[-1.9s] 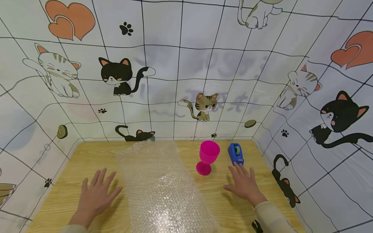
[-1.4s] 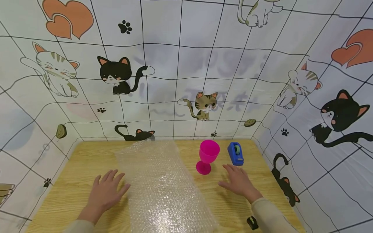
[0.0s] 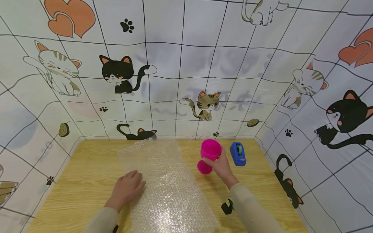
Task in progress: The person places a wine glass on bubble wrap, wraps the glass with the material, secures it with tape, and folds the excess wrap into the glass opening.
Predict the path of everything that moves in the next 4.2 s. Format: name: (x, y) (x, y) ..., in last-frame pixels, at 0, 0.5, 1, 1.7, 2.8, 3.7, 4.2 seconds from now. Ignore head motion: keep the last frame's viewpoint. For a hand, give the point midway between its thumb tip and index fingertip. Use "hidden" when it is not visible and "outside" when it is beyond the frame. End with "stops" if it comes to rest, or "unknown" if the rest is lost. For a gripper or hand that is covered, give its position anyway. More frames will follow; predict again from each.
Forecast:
pink plastic wine glass: (209, 154) (211, 154) (216, 154) (224, 146) (215, 151) (201, 166) (193, 177)
clear bubble wrap sheet: (165, 190) (165, 190) (168, 189) (176, 184) (182, 184) (190, 186) (194, 189)
left hand: (145, 178) (144, 175) (145, 179) (150, 188) (154, 191) (146, 190) (152, 191)
right hand: (212, 151) (214, 151) (219, 151) (228, 143) (222, 145) (207, 156) (196, 164)

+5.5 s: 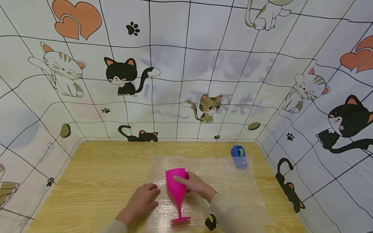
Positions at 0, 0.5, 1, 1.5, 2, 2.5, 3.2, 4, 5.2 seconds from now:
pink plastic wine glass: (178, 190) (173, 191) (169, 193) (168, 195) (168, 195) (167, 196) (167, 196) (165, 195) (164, 194)
left hand: (161, 197) (158, 193) (158, 195) (157, 194) (152, 189) (152, 187) (156, 184) (157, 182) (156, 180)
right hand: (179, 178) (175, 179) (172, 181) stops

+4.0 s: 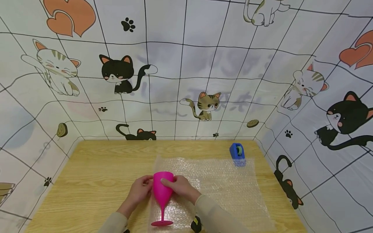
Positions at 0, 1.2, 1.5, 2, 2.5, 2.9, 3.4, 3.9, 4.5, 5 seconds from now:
right hand: (168, 183) (169, 181) (169, 181) (168, 182) (170, 181) (170, 180) (172, 180) (173, 180) stops

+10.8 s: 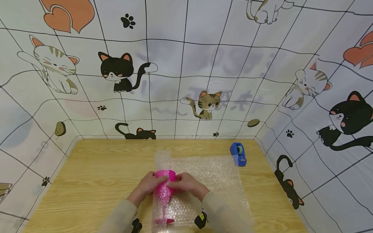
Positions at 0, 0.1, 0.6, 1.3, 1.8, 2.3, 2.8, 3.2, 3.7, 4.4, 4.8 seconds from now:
clear bubble wrap sheet: (197, 190) (197, 189) (196, 190) (195, 189) (195, 189) (194, 189) (193, 189) (193, 190) (191, 192) stops

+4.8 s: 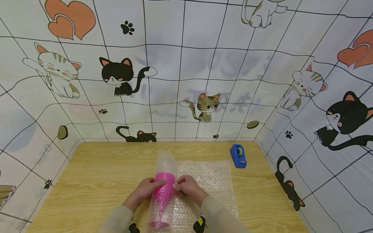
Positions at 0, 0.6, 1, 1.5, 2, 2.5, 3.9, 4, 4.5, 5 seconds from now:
clear bubble wrap sheet: (190, 195) (190, 194) (189, 194) (189, 195) (187, 195) (186, 194) (184, 191) stops

